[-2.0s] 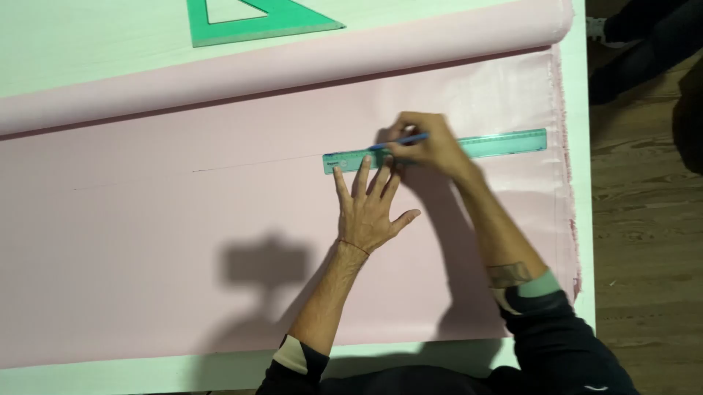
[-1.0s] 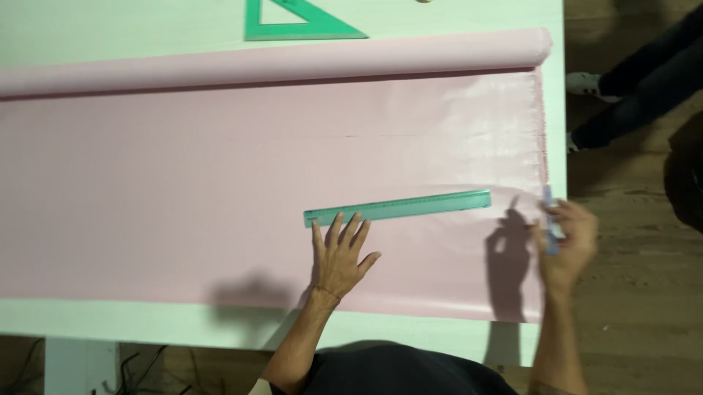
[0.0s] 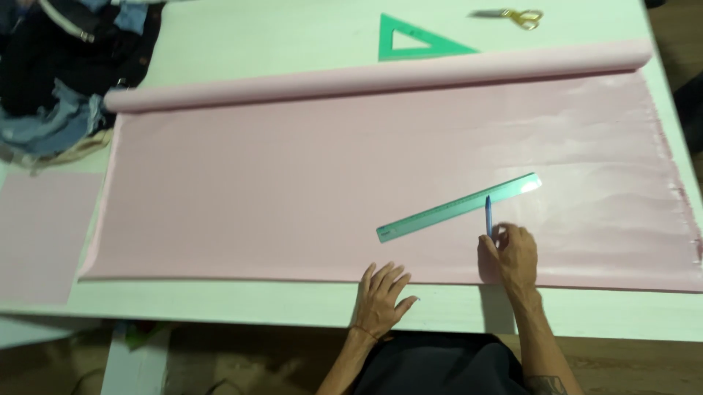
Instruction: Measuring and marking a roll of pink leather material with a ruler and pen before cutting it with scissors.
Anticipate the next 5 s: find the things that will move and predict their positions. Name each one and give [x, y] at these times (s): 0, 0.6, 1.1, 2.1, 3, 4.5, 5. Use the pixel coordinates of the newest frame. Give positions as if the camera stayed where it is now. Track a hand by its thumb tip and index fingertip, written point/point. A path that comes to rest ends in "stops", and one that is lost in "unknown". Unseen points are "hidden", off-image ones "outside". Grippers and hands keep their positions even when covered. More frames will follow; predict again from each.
green transparent straight ruler: [459, 207] [446, 224] [426, 236] [418, 161] [453, 260] [425, 287] [513, 273]
blue ballpoint pen: [489, 223] [505, 226] [551, 218] [548, 148] [591, 278] [561, 278] [678, 293]
left hand: [415, 298]/[406, 276] [393, 258]/[389, 242] [347, 240]/[326, 230] [338, 161]/[330, 160] [368, 257]/[358, 245] [360, 298]/[337, 288] [459, 301]/[440, 288]
right hand: [483, 240]/[498, 228] [503, 237]/[503, 238] [523, 229]/[531, 234] [518, 164]/[528, 167] [549, 273]/[564, 277] [533, 293]/[547, 302] [625, 299]/[635, 295]

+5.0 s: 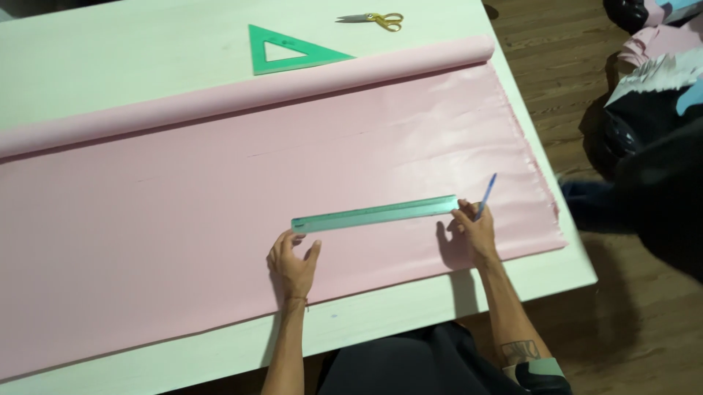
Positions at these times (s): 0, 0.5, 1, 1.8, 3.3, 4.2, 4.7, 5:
green transparent straight ruler: [375, 214] [417, 165] [412, 161] [414, 161] [429, 150] stops
blue ballpoint pen: [485, 196] [514, 153] [483, 168] [483, 170] [380, 143] [376, 151] stops
left hand: [317, 244]/[299, 237] [364, 205]/[346, 190] [372, 207]/[358, 186] [372, 205]/[357, 183] [390, 201]/[373, 174] stops
right hand: [453, 212]/[461, 207] [492, 169]/[500, 158] [482, 173]/[487, 168] [486, 175]/[489, 173] [371, 142]/[374, 139] [362, 158]/[372, 153] stops

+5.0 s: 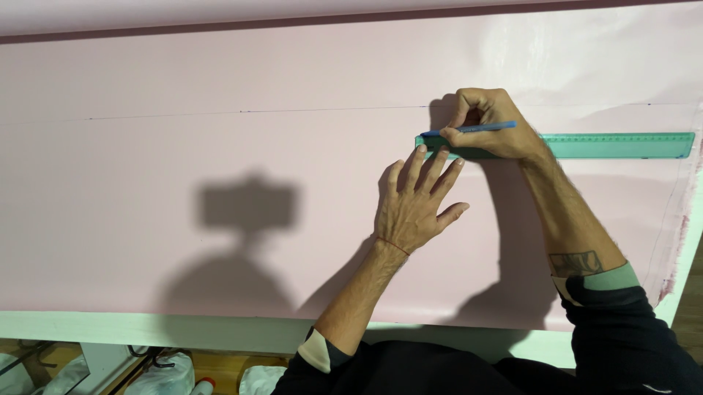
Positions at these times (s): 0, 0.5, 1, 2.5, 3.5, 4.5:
green transparent straight ruler: [555, 146] [554, 145] [549, 144] [549, 142] [546, 141] [494, 154]
blue ballpoint pen: [469, 128] [492, 98] [495, 96] [464, 127] [463, 125] [618, 163]
left hand: [468, 206]/[459, 160] [469, 206]/[457, 160] [470, 206]/[452, 160] [474, 201]/[452, 158] [473, 200]/[451, 156] [442, 213]/[419, 164]
right hand: [445, 133]/[462, 129] [464, 95]/[488, 98] [468, 93]/[491, 96] [436, 132]/[456, 127] [437, 130]/[456, 125] [605, 123]/[600, 121]

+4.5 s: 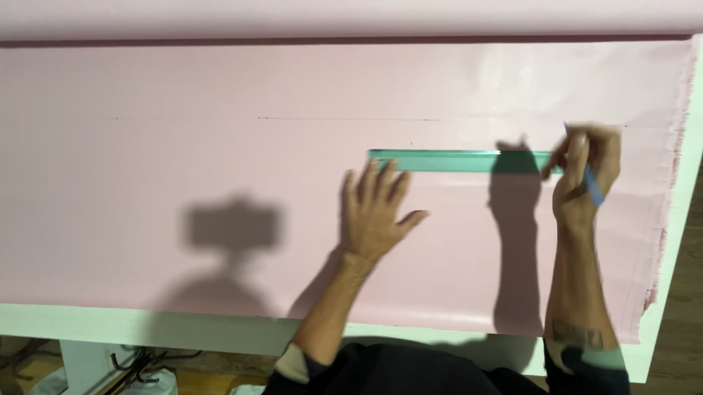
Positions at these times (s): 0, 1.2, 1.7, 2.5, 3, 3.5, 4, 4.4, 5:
green transparent straight ruler: [475, 161] [388, 169] [389, 171] [470, 163] [511, 156] [507, 156] [509, 158] [495, 157] [496, 155]
blue ballpoint pen: [585, 170] [510, 208] [511, 212] [514, 178] [426, 139] [429, 140] [433, 138] [452, 116] [443, 121]
left hand: [426, 216]/[406, 170] [342, 218]/[314, 181] [340, 220]/[314, 183] [410, 219]/[377, 173] [429, 227]/[415, 171] [429, 226]/[416, 170] [429, 227]/[418, 171] [427, 220]/[409, 167] [428, 220]/[407, 166]
right hand: [573, 133]/[569, 132] [491, 199]/[491, 175] [492, 201]/[493, 178] [490, 159]/[496, 152] [398, 147]/[416, 142] [401, 145]/[418, 141] [405, 141]/[419, 138] [419, 117]/[438, 119] [412, 123]/[427, 121]

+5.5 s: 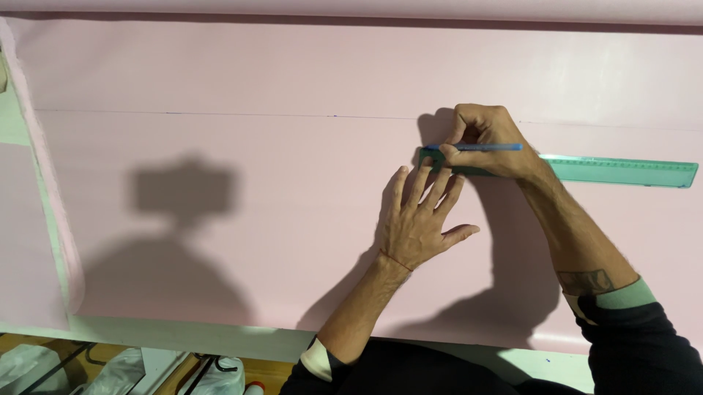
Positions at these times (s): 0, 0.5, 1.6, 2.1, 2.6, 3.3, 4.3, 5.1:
green transparent straight ruler: [558, 168] [558, 167] [556, 170] [514, 173] [398, 178] [411, 176] [413, 172] [413, 170]
blue ballpoint pen: [472, 147] [474, 147] [474, 147] [608, 197] [523, 230] [528, 222] [536, 212] [537, 211]
left hand: [478, 231]/[457, 177] [479, 232]/[458, 177] [478, 232]/[457, 178] [445, 225]/[429, 172] [353, 217]/[324, 184] [359, 218]/[333, 180] stops
right hand: [441, 153]/[460, 147] [441, 152]/[460, 147] [445, 149]/[463, 145] [588, 151]/[578, 147] [521, 202]/[519, 190] [514, 192]/[520, 182] [522, 184]/[529, 173] [522, 184]/[529, 173]

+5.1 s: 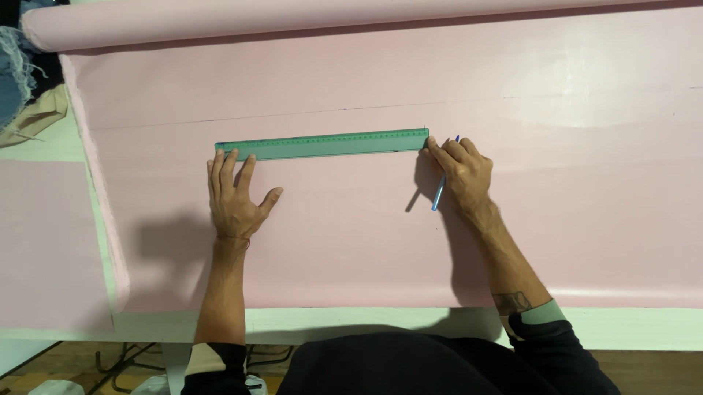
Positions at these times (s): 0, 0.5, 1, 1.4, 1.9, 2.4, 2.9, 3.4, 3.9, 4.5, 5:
green transparent straight ruler: [322, 145] [323, 144] [369, 150] [380, 139] [371, 134] [369, 134] [363, 135] [359, 134] [357, 133] [357, 134] [363, 135]
blue ballpoint pen: [445, 174] [447, 175] [331, 140] [316, 126] [312, 124] [309, 125] [318, 111] [323, 101] [321, 98] [321, 99] [303, 125]
left hand: [283, 189]/[251, 158] [283, 187]/[252, 156] [319, 202]/[291, 160] [335, 196]/[317, 155] [330, 194]/[315, 154] [329, 195]/[313, 153] [326, 194]/[308, 150] [328, 194]/[299, 147] [328, 195]/[295, 146] [329, 196]/[295, 146] [330, 198]/[303, 152]
right hand: [428, 150]/[431, 138] [433, 146]/[436, 137] [303, 139]/[311, 133] [290, 134]/[304, 128] [287, 133]/[302, 127] [283, 133]/[297, 128] [293, 116]/[303, 115] [295, 106]/[306, 104] [292, 101]/[308, 99] [292, 102]/[307, 100] [277, 133]/[288, 126]

